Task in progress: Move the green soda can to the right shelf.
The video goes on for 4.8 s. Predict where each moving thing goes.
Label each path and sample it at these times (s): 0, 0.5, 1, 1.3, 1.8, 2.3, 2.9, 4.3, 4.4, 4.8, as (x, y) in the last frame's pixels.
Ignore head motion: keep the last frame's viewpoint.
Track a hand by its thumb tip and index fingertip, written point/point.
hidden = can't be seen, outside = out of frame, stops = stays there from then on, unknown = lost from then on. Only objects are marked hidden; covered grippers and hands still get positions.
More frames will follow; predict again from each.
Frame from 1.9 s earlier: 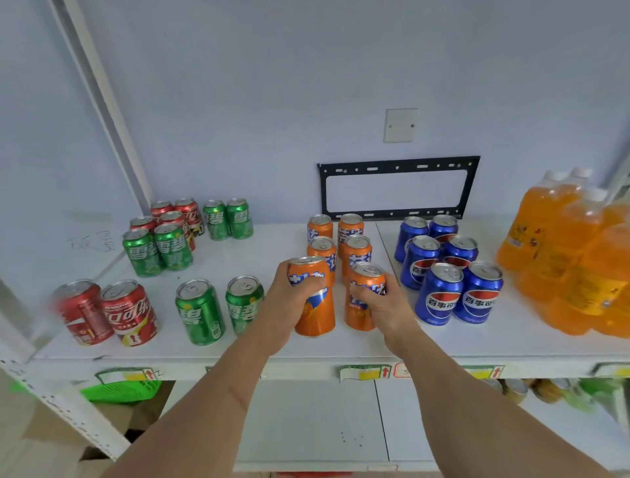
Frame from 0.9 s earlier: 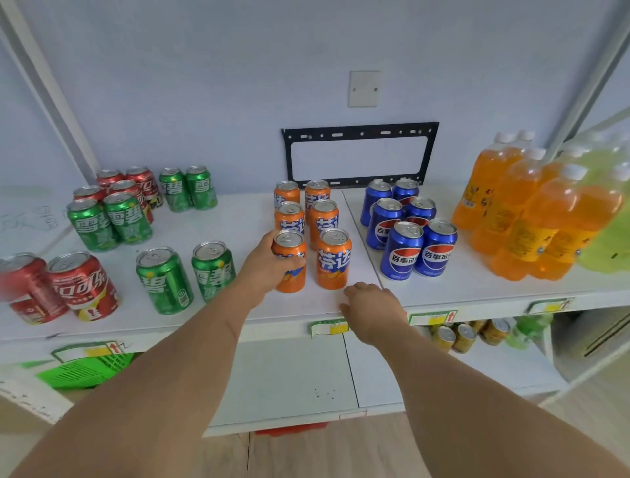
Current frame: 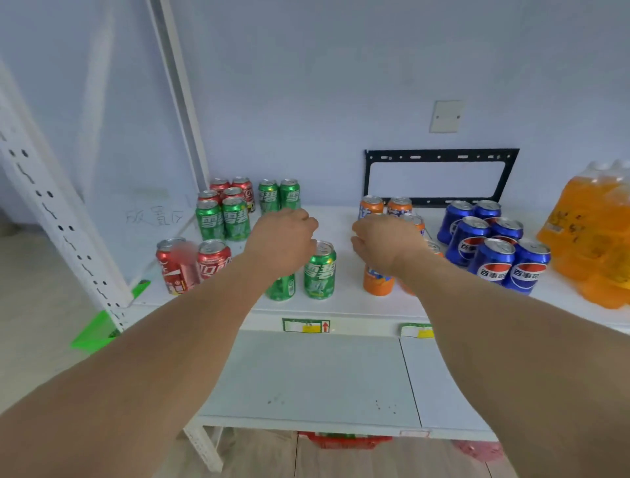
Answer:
green soda can: (210, 222) (210, 222) (211, 218) (211, 220) (240, 206) (275, 212) (288, 231) (290, 244) stops
green soda can: (235, 219) (235, 219) (236, 218) (237, 219) (282, 205) (321, 233) (324, 239) stops
left hand: (315, 235)/(307, 226) (231, 195)/(226, 191) (215, 216)/(209, 206) (220, 224)/(218, 202) (246, 197)/(247, 190) (284, 205)/(280, 193) (296, 228)/(294, 210) (275, 187)/(269, 178) (275, 190)/(269, 171) (273, 204)/(274, 177)
right hand: (356, 233)/(364, 236) (267, 203)/(279, 198) (227, 223)/(234, 204) (223, 220)/(227, 209) (271, 199)/(289, 187) (310, 227)/(327, 214) (310, 237)/(333, 216) (289, 195)/(303, 178) (287, 195)/(304, 175) (280, 200)/(294, 182)

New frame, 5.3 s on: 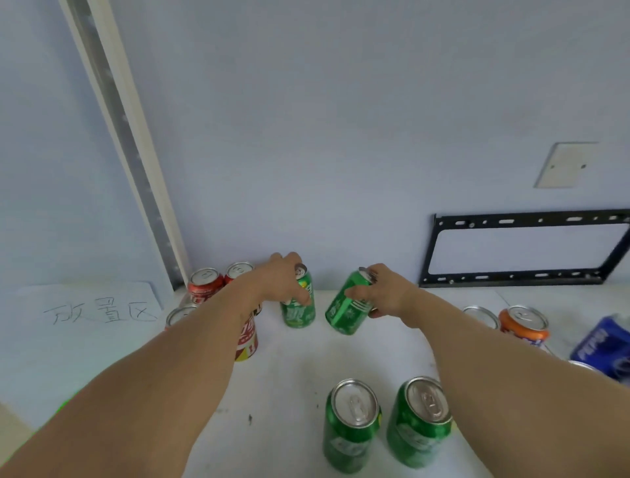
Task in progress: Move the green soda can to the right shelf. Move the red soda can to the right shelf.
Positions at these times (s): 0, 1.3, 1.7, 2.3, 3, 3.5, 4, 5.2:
green soda can: (297, 298) (349, 347) (356, 350) (327, 369) stops
green soda can: (350, 302) (394, 340) (396, 341) (398, 331) stops
red cola can: (181, 317) (181, 317) (181, 317) (181, 317) (191, 350) (171, 404) (175, 457) (160, 451)
red cola can: (245, 339) (245, 339) (245, 339) (245, 339) (233, 335) (244, 388) (259, 445) (235, 450)
left hand: (310, 303)/(300, 266) (358, 356)/(354, 308) (361, 365)/(358, 302) (217, 335)/(201, 300) (201, 355)/(199, 312) (185, 416)/(181, 361) outside/(173, 420) (192, 330)/(183, 323)
right hand: (346, 294)/(361, 277) (380, 344)/(404, 295) (395, 337)/(409, 296) (251, 332)/(268, 280) (222, 348)/(243, 294) (231, 388)/(264, 333) (232, 468)/(280, 399) (223, 338)/(255, 297)

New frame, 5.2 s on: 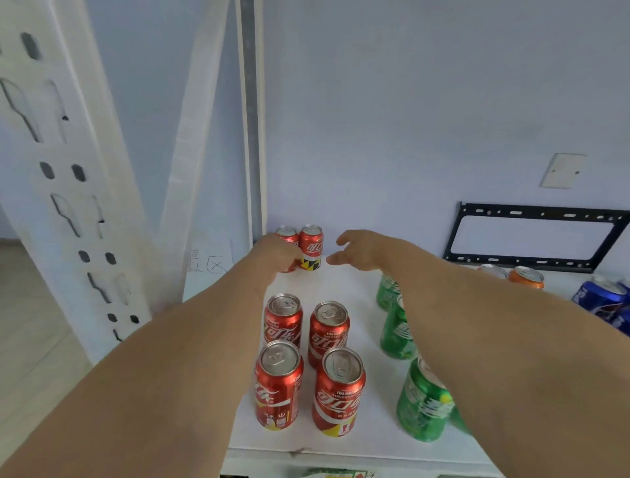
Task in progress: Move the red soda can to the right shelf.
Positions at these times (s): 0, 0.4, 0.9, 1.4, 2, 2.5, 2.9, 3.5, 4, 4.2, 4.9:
red cola can: (286, 244) (286, 244) (287, 247) (293, 264) (298, 285) (295, 286) (295, 285) (294, 287) (293, 279) stops
red cola can: (310, 247) (310, 247) (311, 250) (329, 256) (345, 274) (337, 283) (331, 285) (329, 286) (329, 278) stops
left hand: (301, 254)/(290, 252) (294, 234)/(272, 220) (299, 248)/(292, 237) (302, 257)/(294, 247) (310, 290)/(302, 264) (306, 285)/(295, 262) (307, 278)/(288, 254) (303, 278)/(290, 256) (300, 308)/(285, 288) (303, 311)/(288, 288) (290, 363)/(277, 342)
right hand: (327, 256)/(340, 239) (311, 240)/(322, 216) (307, 249)/(316, 229) (324, 248)/(330, 234) (339, 264)/(350, 248) (328, 280)/(339, 256) (321, 286)/(336, 253) (322, 281)/(337, 259) (317, 327)/(325, 297) (323, 323)/(326, 293) (310, 419)/(341, 375)

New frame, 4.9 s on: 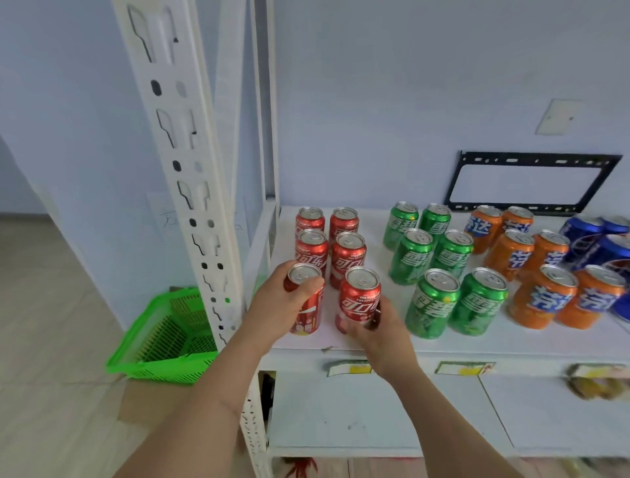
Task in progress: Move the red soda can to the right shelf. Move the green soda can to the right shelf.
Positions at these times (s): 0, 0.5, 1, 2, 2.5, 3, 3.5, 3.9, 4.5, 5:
left hand: (321, 276)/(307, 265) (330, 282)/(300, 269) (326, 286)/(310, 267) (404, 200)/(385, 187) (419, 212)/(396, 190) (413, 219)/(397, 211) (444, 236)/(419, 230) (434, 248)/(418, 230) (473, 260)/(437, 250) (449, 269)/(443, 270)
right hand: (337, 322)/(360, 292) (340, 324)/(360, 292) (337, 325)/(356, 292) (435, 193)/(436, 186) (432, 216)/(434, 194) (427, 221)/(433, 202) (442, 223)/(446, 216) (442, 248)/(442, 227) (500, 274)/(492, 251) (467, 327)/(473, 294)

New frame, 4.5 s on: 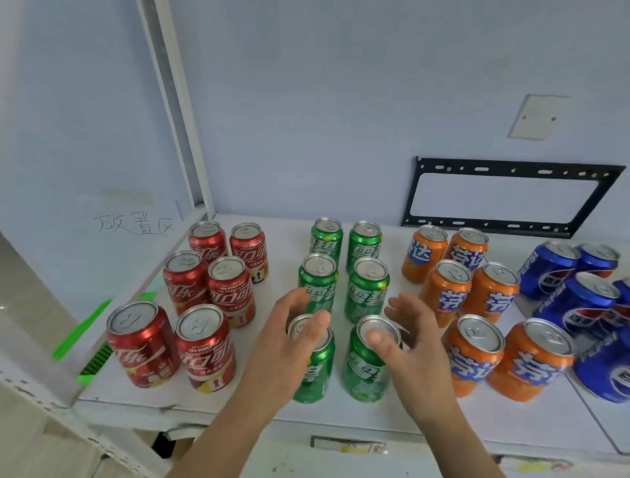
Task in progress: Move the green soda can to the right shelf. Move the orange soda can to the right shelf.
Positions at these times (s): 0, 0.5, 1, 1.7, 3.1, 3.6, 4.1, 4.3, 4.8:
orange soda can: (470, 355) (470, 355) (470, 355) (470, 355) (470, 355) (470, 355) (465, 356) (468, 361) (454, 357)
left hand: (331, 315)/(315, 289) (318, 319)/(321, 317) (374, 274)/(358, 254) (457, 232)/(433, 207) (480, 288)/(458, 277) (517, 272)/(471, 247) (505, 355)/(473, 316) (513, 358)/(479, 320) (583, 301)/(552, 279)
right hand: (365, 337)/(394, 293) (350, 394)/(371, 346) (398, 334)/(419, 295) (474, 234)/(486, 217) (486, 294)/(475, 266) (543, 272)/(532, 253) (502, 383)/(522, 338) (505, 391)/(521, 344) (626, 328)/(616, 278)

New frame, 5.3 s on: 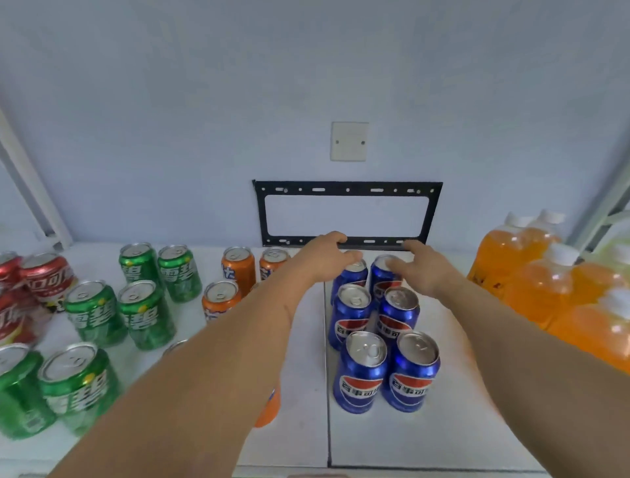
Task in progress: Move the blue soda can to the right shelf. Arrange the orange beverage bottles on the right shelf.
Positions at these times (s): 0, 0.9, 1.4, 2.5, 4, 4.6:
blue Pepsi can: (360, 372) (360, 372) (360, 372) (358, 368) (386, 384) (386, 384)
orange drink bottle: (497, 258) (497, 258) (497, 258) (497, 258) (497, 258) (490, 244)
orange drink bottle: (541, 237) (541, 237) (541, 237) (541, 237) (541, 237) (541, 253)
left hand: (362, 250)/(345, 234) (364, 257)/(349, 259) (384, 285)/(358, 273) (389, 372)/(361, 334) (535, 209)/(507, 186) (528, 226)/(510, 218)
right hand: (386, 257)/(404, 241) (372, 267)/(388, 258) (389, 301)/(395, 286) (385, 398)/(412, 345) (578, 206)/(566, 188) (543, 217)/(532, 208)

